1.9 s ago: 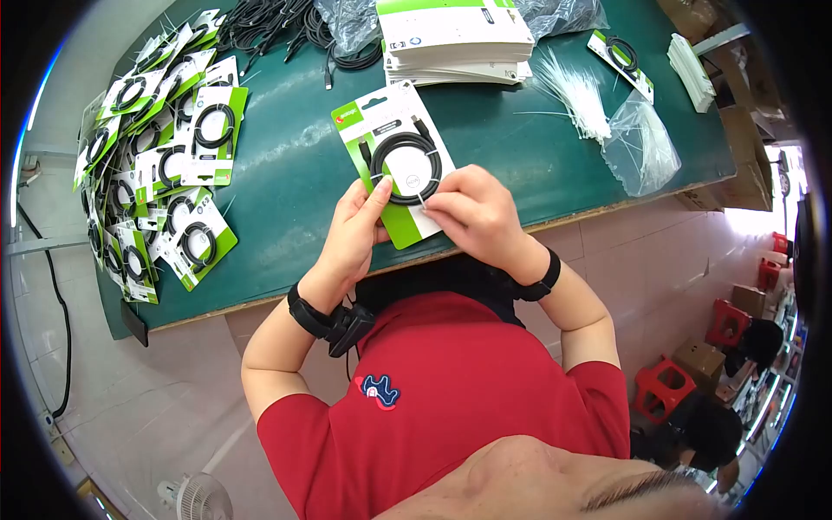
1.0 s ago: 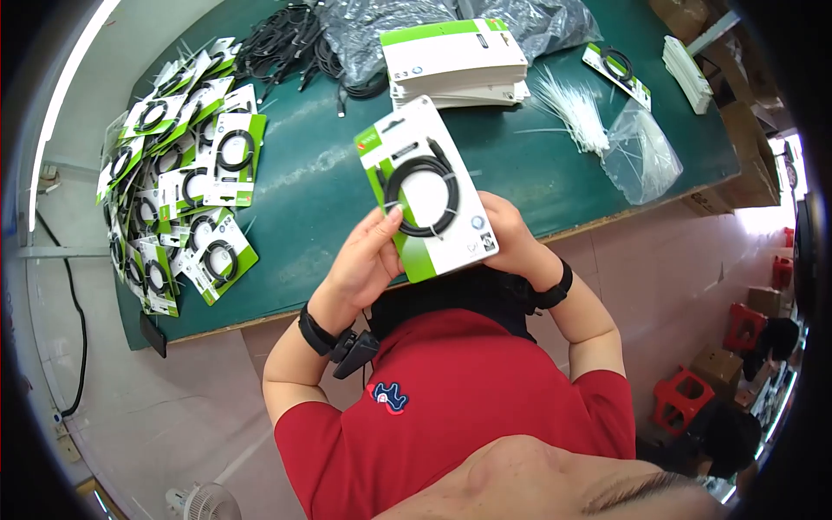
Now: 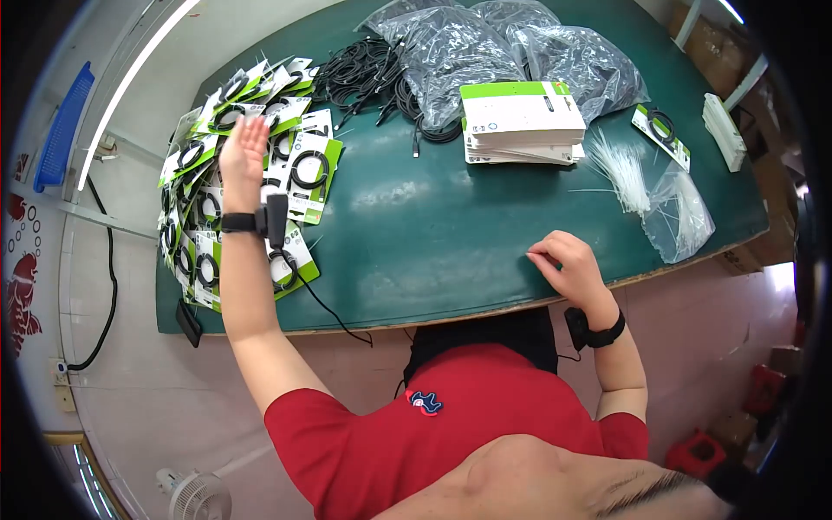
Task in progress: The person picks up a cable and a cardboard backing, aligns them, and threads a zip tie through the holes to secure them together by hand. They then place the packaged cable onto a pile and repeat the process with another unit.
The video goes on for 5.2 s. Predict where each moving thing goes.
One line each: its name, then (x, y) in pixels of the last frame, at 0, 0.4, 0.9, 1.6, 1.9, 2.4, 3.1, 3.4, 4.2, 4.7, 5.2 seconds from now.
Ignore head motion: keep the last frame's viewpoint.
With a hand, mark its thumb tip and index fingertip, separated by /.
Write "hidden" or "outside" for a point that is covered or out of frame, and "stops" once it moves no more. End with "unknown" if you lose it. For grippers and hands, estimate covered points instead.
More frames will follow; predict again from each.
coiled black cable: (437, 126) (437, 126) (442, 131) (467, 231) (481, 270) (508, 221) (515, 243) (514, 251) (509, 244) (515, 256) (508, 275)
left hand: (236, 118)/(246, 116) (395, 142)/(395, 134) (421, 143)/(421, 139) (434, 242)/(447, 233) (454, 261)/(468, 254) (485, 273)/(493, 267) (485, 227)/(501, 206) (491, 232)/(508, 215) (496, 218)/(511, 211) (489, 227)/(507, 232) (499, 232)/(509, 240)
right hand: (534, 256)/(538, 255) (539, 254)/(544, 252) (543, 256)/(547, 255) (508, 251)/(507, 241) (489, 247)/(480, 233) (519, 225)/(520, 226) (551, 227)/(528, 203) (540, 234)/(515, 219) (530, 218)/(517, 245) (532, 214)/(520, 257) (532, 297)/(532, 281)

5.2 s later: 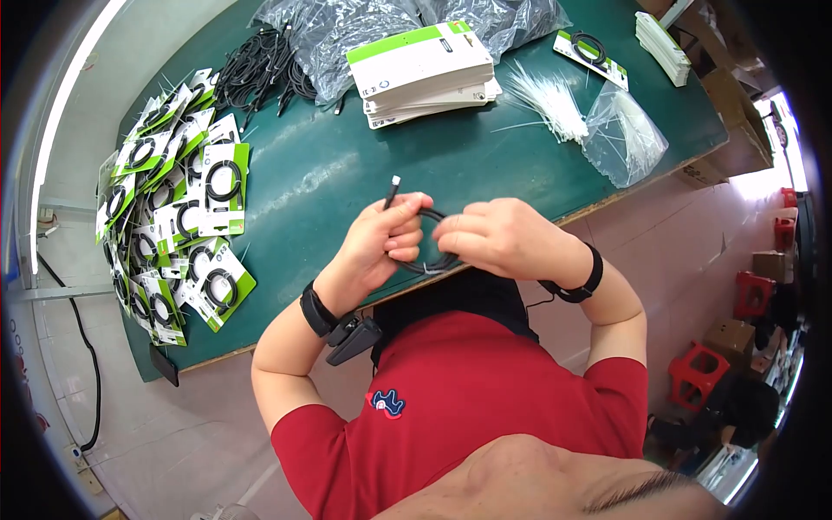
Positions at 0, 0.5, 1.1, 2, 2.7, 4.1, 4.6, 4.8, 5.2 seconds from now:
coiled black cable: (426, 240) (473, 188) (538, 153) (422, 235) (425, 235) (418, 213) hidden hidden hidden
green-white cardboard backing: (419, 57) (419, 57) (399, 72) (429, 237) (434, 237) (440, 225) (445, 263) stops
white zip tie: hidden hidden hidden hidden hidden (510, 180) (443, 206) stops
left hand: (409, 196)/(423, 201) (446, 133)/(461, 135) (395, 102)/(410, 76) (428, 279)/(431, 272) (431, 281)/(439, 270) (406, 235)/(403, 222) (420, 245)/(421, 238) stops
right hand: (460, 259)/(454, 242) (486, 243)/(497, 237) (536, 191)/(552, 185) (453, 262)/(447, 255) (453, 265)/(447, 258) (523, 161)/(521, 153) (449, 192)/(449, 184) stops

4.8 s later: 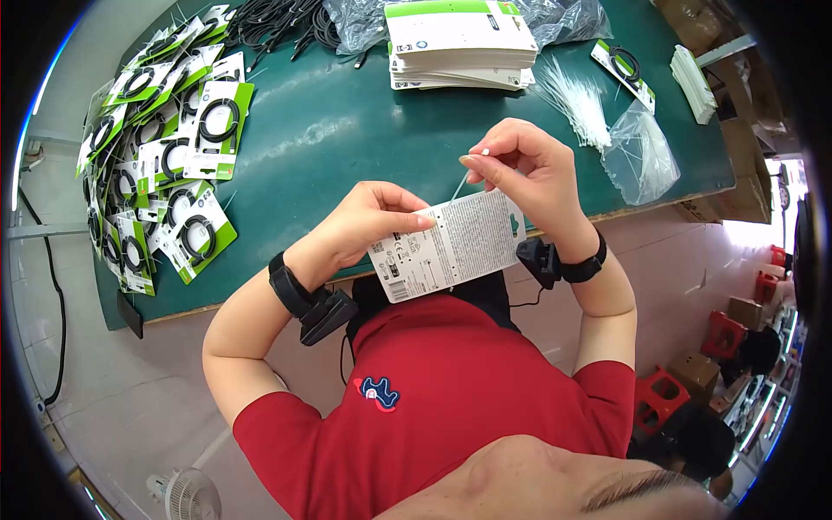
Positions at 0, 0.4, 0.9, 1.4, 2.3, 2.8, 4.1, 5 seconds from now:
green-white cardboard backing: (449, 244) (447, 245) (449, 250) (445, 261) (442, 299) (449, 301) (452, 303) (449, 295)
white zip tie: (463, 182) (463, 184) (458, 193) (447, 204) (439, 275) (448, 276) stops
left hand: (431, 223)/(430, 215) (432, 226)/(429, 214) (433, 228)/(432, 218) (432, 235)/(432, 225) (435, 281)/(435, 271) (439, 283)/(438, 275) (453, 286)/(443, 280) (446, 282)/(439, 276)
right hand: (471, 168)/(477, 159) (472, 169)/(477, 164) (457, 192)/(462, 182) (444, 214)/(446, 201) (453, 278)/(445, 273) (461, 282)/(459, 275) (465, 288)/(467, 279) (471, 284)/(467, 277)

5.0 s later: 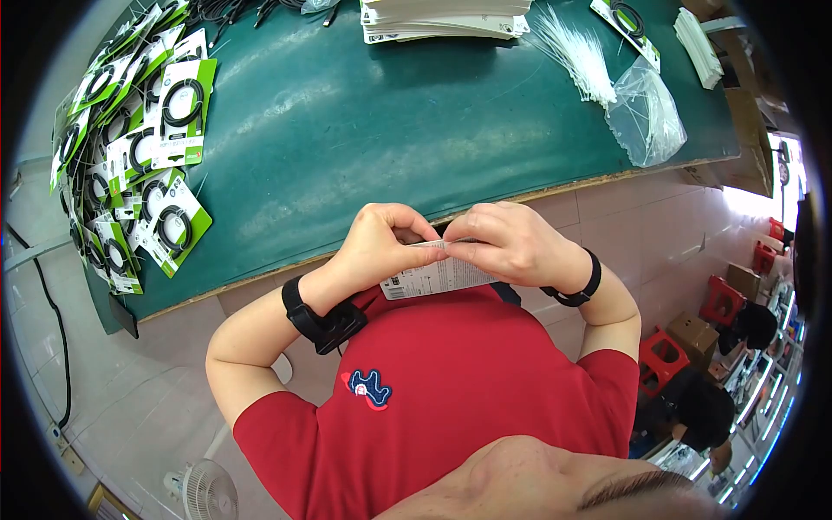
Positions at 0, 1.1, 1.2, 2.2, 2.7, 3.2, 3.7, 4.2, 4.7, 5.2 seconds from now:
coiled black cable: hidden (433, 267) (431, 263) (422, 230) (420, 223) (418, 214) (424, 212) (430, 215) (423, 198) (386, 156)
green-white cardboard backing: (442, 270) (465, 293) (464, 289) (454, 257) (453, 257) (457, 261) (458, 253) (462, 255) (423, 207) (437, 161)
white zip tie: (442, 244) (460, 268) (459, 265) (444, 258) (440, 262) (439, 259) (445, 259) (446, 262) (433, 204) (420, 206)
left hand: (438, 254)/(430, 248) (425, 308)/(434, 309) (423, 304)/(432, 307) (419, 275)/(425, 270) (417, 272)/(425, 267) (420, 261)/(426, 257) (426, 253)/(427, 248) (429, 250)/(430, 246) (420, 208)/(416, 203) (397, 188)/(393, 186)
right hand: (466, 257)/(461, 250) (475, 265)/(467, 263) (477, 260)/(469, 257) (459, 248)/(452, 243) (461, 261)/(450, 251) (461, 250)/(451, 247) (461, 240)/(456, 243) (463, 242)/(458, 242) (466, 226)/(446, 221) (439, 232)/(429, 214)

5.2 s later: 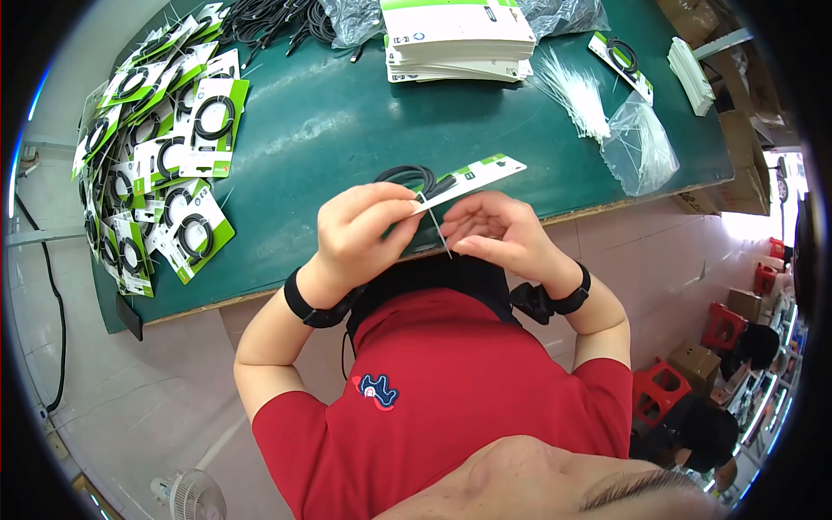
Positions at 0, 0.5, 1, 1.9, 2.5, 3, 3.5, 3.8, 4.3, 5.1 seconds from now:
coiled black cable: (408, 182) (424, 192) (439, 203) (433, 218) (434, 222) (439, 233) (441, 233) (441, 235) (437, 245) (434, 202)
green-white cardboard backing: (451, 188) (456, 199) (467, 216) (443, 222) (441, 226) (442, 235) (445, 239) (445, 241) (442, 252) (450, 185)
white zip tie: (435, 226) (435, 220) (448, 237) (449, 248) (446, 252) (445, 253) (449, 255) (445, 258) (448, 270) (449, 232)
left hand: (416, 210)/(413, 208) (424, 220)/(424, 214) (434, 232)/(432, 225) (441, 267)/(443, 257) (433, 262)/(439, 248) (422, 225)/(432, 204) (426, 220)/(433, 196) (424, 221)/(432, 200) (420, 231)/(419, 212) (426, 206)/(428, 185)
right hand: (451, 250)/(443, 234) (446, 230)/(434, 221) (461, 265)/(454, 257) (492, 233)/(485, 220) (460, 258)/(452, 240) (447, 214)/(446, 203) (447, 216)/(445, 200) (449, 217)/(450, 201) (447, 226)/(447, 214) (453, 204)/(451, 186)

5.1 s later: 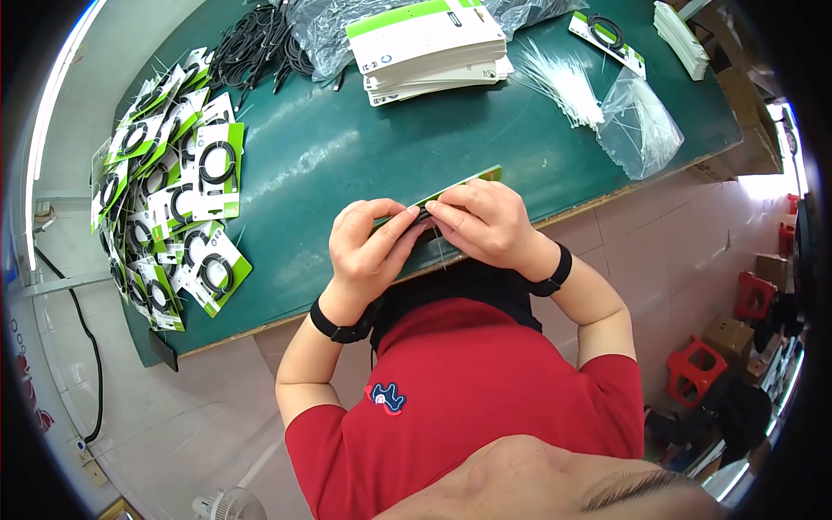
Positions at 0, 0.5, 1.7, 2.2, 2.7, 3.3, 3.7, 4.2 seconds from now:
coiled black cable: (422, 224) (427, 231) (441, 227) (444, 228) (446, 234) (446, 236) (445, 255) hidden
green-white cardboard backing: (435, 204) (443, 204) (450, 214) (454, 216) (453, 221) (452, 225) (451, 247) (452, 245)
white zip tie: (441, 251) (454, 261) (451, 260) (451, 260) (448, 260) (448, 264) (443, 267) hidden
white zip tie: hidden hidden (554, 92) (550, 99) (516, 117) (497, 145) (475, 169) (446, 197)
left hand: (417, 228)/(413, 209) (415, 236)/(415, 215) (414, 236)/(417, 224) (416, 240)/(419, 228) (418, 243)/(421, 231) (418, 247)/(423, 236) (420, 261)/(429, 252) (416, 276)/(431, 269)
right hand: (443, 221)/(436, 206) (444, 225)/(434, 212) (559, 103)/(562, 101) (549, 100)/(544, 100) (520, 137)/(507, 124) (506, 147)/(494, 132) (474, 131)/(467, 134) (441, 173)/(439, 180)

